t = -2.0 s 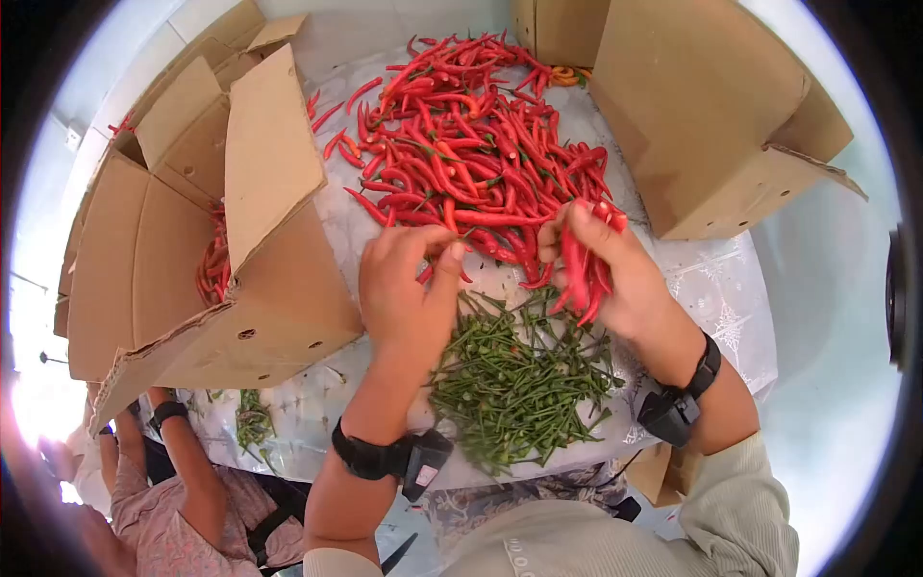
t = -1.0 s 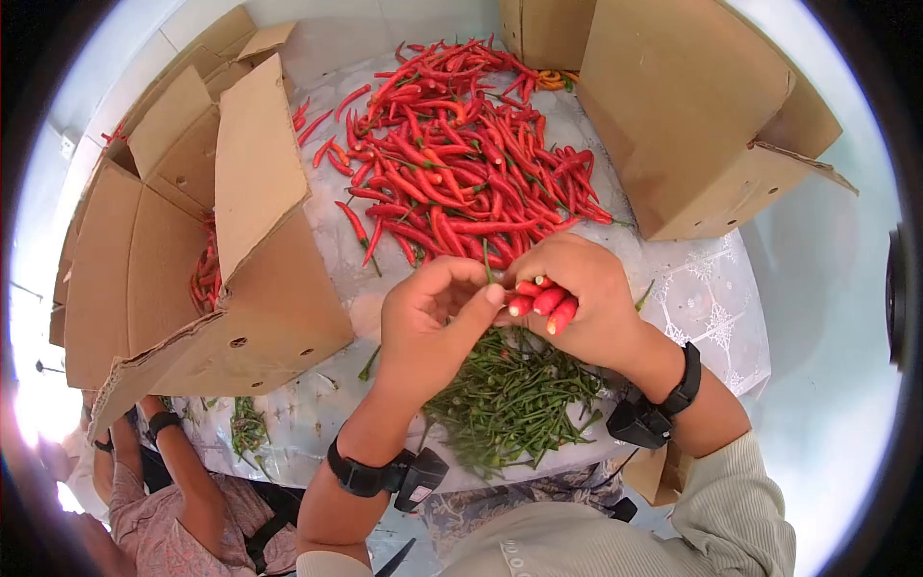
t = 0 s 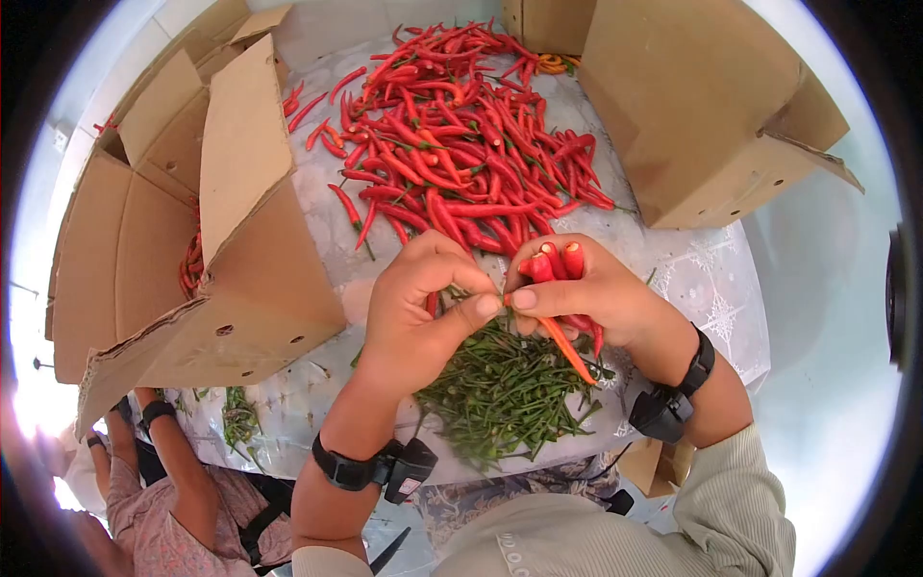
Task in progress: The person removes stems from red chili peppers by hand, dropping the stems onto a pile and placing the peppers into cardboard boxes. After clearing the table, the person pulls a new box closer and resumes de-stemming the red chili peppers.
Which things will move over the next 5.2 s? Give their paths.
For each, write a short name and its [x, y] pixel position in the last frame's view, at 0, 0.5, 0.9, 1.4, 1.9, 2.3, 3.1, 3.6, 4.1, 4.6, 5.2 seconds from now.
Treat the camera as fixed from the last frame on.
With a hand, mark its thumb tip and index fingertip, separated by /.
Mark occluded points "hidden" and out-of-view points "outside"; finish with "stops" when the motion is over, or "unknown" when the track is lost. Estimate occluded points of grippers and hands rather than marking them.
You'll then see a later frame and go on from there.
bunch of red chili peppers: [560, 286] [583, 258] [582, 258] [575, 259] [567, 261] [569, 272] [563, 293] [595, 248] [589, 246] [564, 266] [574, 249]
left hand: [495, 303]/[488, 292] [432, 249]/[411, 253] [424, 263]/[403, 259] [427, 266]/[408, 258] [499, 286]/[498, 279] [492, 293]/[487, 265] [504, 325]/[497, 312] [478, 295]/[457, 276] [419, 276]/[402, 272] [500, 296]/[494, 262] [430, 248]/[432, 217]
right hand: [515, 297]/[509, 290] [552, 209]/[539, 208] [551, 223]/[537, 216] [539, 229]/[529, 221] [515, 261]/[512, 252] [529, 281]/[506, 280] [522, 348]/[520, 317] [558, 240]/[547, 234] [551, 221]/[551, 220] [516, 293]/[526, 257] [535, 242]/[532, 214]

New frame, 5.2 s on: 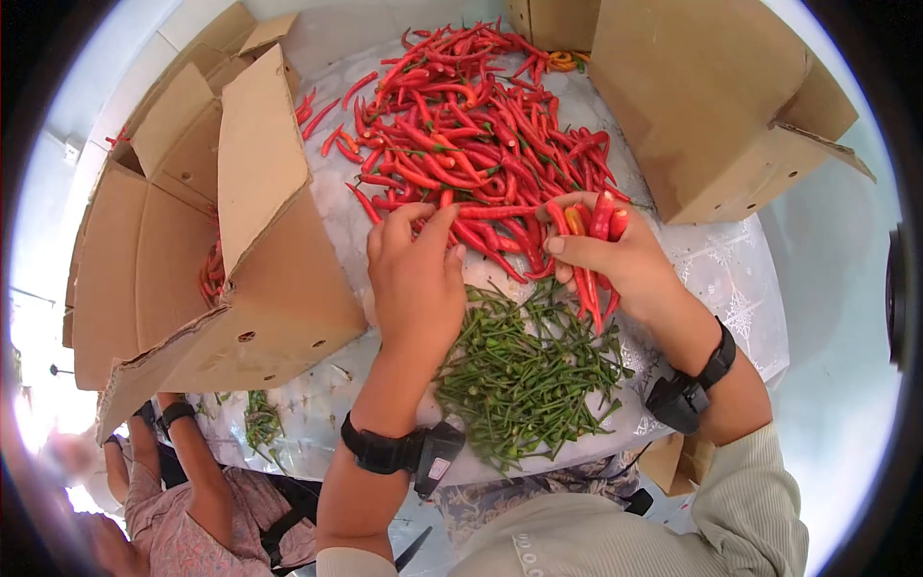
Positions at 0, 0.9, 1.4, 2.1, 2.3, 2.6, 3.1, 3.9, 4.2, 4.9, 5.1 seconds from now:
bunch of red chili peppers: [591, 248] [569, 260] [599, 225] [575, 241] [579, 242] hidden hidden hidden hidden hidden hidden
bunch of red chili peppers: hidden hidden hidden hidden hidden hidden hidden [514, 241] [574, 212] [546, 236] [550, 232]
left hand: [448, 250]/[449, 220] [511, 293]/[503, 270] [464, 264]/[467, 235] [519, 296]/[525, 281] [531, 307]/[540, 294] [487, 284]/[488, 277] [446, 253]/[441, 243] [454, 246]/[427, 245] [460, 256]/[443, 252] [462, 249]/[455, 226] [431, 216]/[423, 189]
right hand: [552, 242]/[548, 214] [534, 295]/[543, 255] [561, 242]/[565, 209] [534, 263]/[547, 233] [544, 265]/[555, 230] unknown

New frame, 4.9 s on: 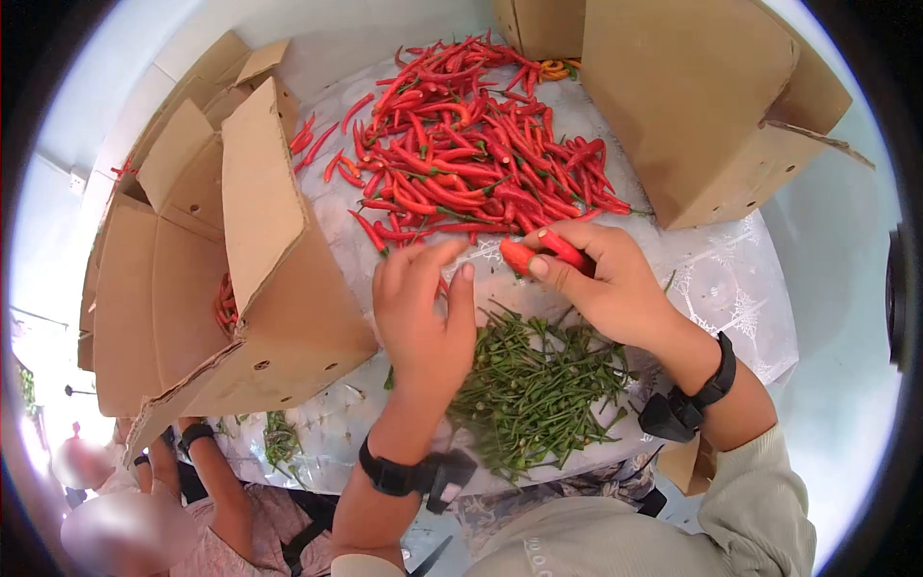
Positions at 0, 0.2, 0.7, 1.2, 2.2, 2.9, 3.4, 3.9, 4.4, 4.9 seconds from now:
bunch of red chili peppers: [542, 254] [546, 250] [565, 244] [536, 277] [534, 280] [570, 223] [567, 252] [531, 288] [606, 208] [585, 239]
left hand: [462, 271]/[454, 249] [432, 240]/[422, 214] [431, 235]/[431, 222] [476, 274]/[476, 263] [481, 297]/[476, 294] [454, 312]/[456, 307] [501, 317]/[498, 311] [457, 286]/[454, 277] [456, 282]/[454, 280] [481, 291]/[478, 286]
right hand: [531, 270]/[527, 248] [537, 268]/[542, 242] [560, 230]/[528, 226] [522, 299]/[523, 271] [521, 308]/[521, 273] [568, 212]/[542, 199] [548, 274]/[563, 251] [531, 291]/[532, 259] [576, 227]/[591, 201] [557, 267]/[573, 259]

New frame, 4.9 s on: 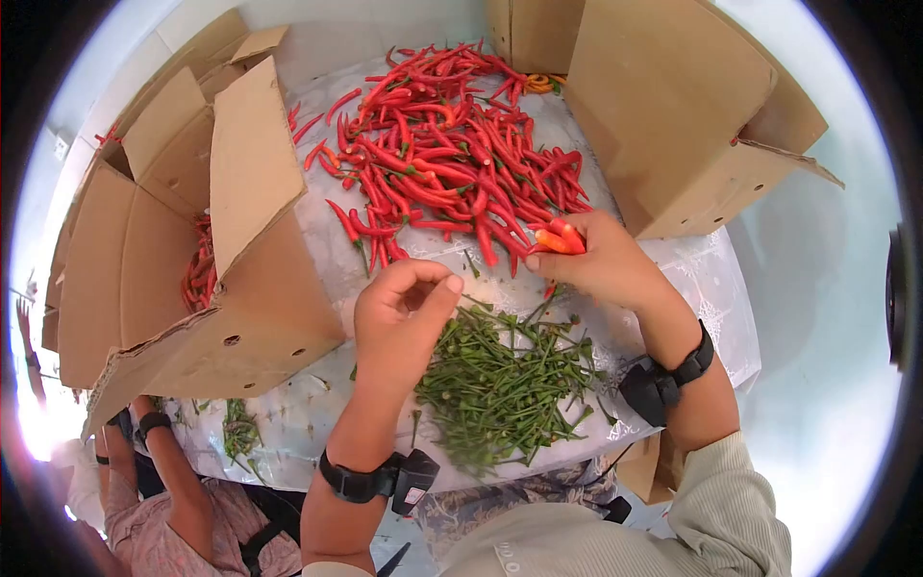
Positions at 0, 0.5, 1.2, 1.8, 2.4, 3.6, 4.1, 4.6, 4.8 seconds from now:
bunch of red chili peppers: [558, 241] [523, 277] [514, 316] [544, 299] [534, 247] [533, 289] [581, 226] [557, 248] [532, 208]
left hand: [456, 283]/[453, 278] [476, 292]/[469, 269] [465, 295]/[456, 287] [469, 309]/[463, 304] [456, 292]/[449, 292] [484, 303]/[470, 293] [444, 270]/[438, 273] [443, 270]/[441, 272] [450, 274]/[445, 274]
right hand: [530, 265]/[545, 260] [480, 301]/[491, 297] [501, 319]/[490, 282] [504, 312]/[493, 289] [516, 270]/[536, 242] [510, 295]/[499, 269] [542, 248]/[543, 205] [530, 266]/[546, 241] [495, 229]/[518, 203]

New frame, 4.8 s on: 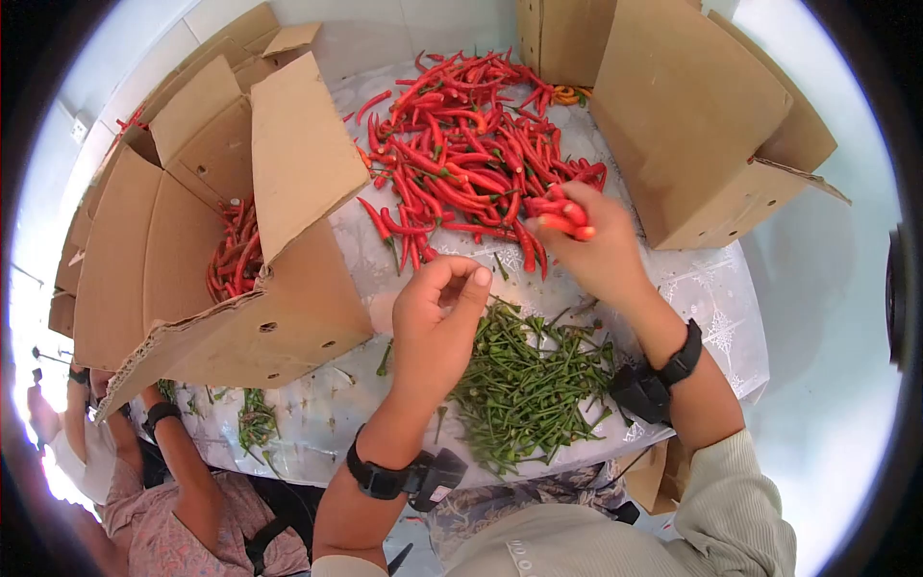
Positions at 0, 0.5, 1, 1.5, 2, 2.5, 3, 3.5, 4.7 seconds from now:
bunch of red chili peppers: [562, 215] [560, 266] [581, 272] [558, 278] [556, 294] [596, 224] [530, 260] [563, 253] [545, 300]
left hand: [485, 273]/[479, 275] [486, 274]/[479, 275] [498, 286]/[489, 272] [512, 297]/[503, 283] [515, 301]/[506, 292] [489, 306]/[483, 300] [481, 295]/[476, 285] [517, 291]/[507, 277] [507, 295]/[496, 296]
right hand: [528, 233]/[549, 209] [558, 285]/[562, 261] [554, 304]/[546, 280] [528, 313]/[535, 287] [530, 321]/[526, 288] [557, 246]/[567, 218] [523, 286]/[510, 240] [533, 263]/[531, 230] [537, 317]/[528, 270]

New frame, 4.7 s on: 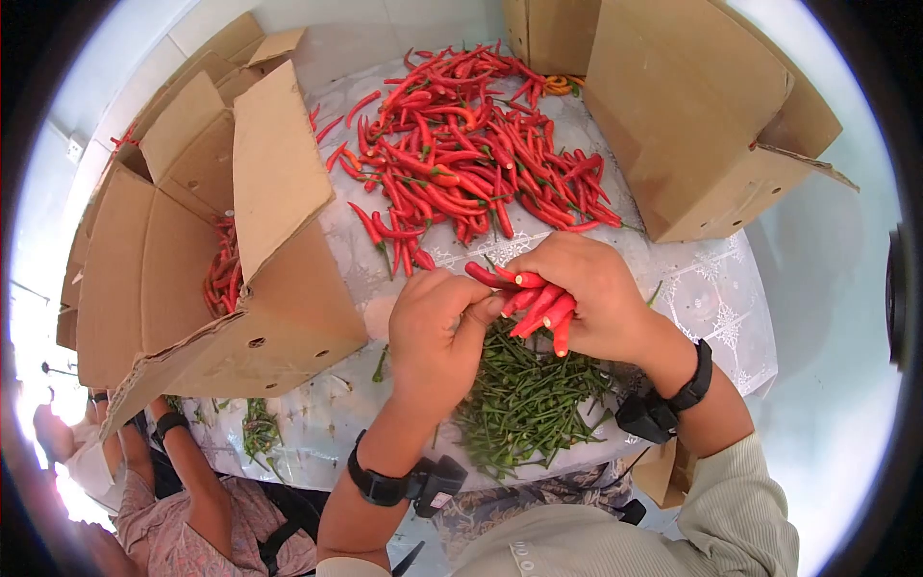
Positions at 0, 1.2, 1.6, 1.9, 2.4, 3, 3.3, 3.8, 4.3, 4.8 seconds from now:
bunch of red chili peppers: [537, 303] [759, 34] hidden hidden hidden hidden hidden hidden hidden hidden
pile of red chili peppers: [466, 146] [466, 146] [466, 146] [451, 144] [465, 164] [485, 184] [478, 200] [492, 201] [478, 192] [485, 193]
left hand: [497, 299]/[486, 300] [482, 300]/[478, 294] [467, 291]/[461, 278] [421, 267]/[390, 236] [448, 269]/[401, 218] [429, 264]/[408, 242] [428, 263]/[404, 243] [426, 255]/[405, 234] [424, 256]/[399, 234] [426, 259]/[408, 239]
right hand: [530, 320]/[517, 273] [755, 23]/[757, 15] [635, 53]/[644, 4] [420, 175]/[444, 117] [463, 227]/[454, 183] [468, 48]/[494, 43] [410, 52]/[438, 37] [425, 89]/[419, 86] [352, 101]/[344, 78] [391, 148]/[376, 152]

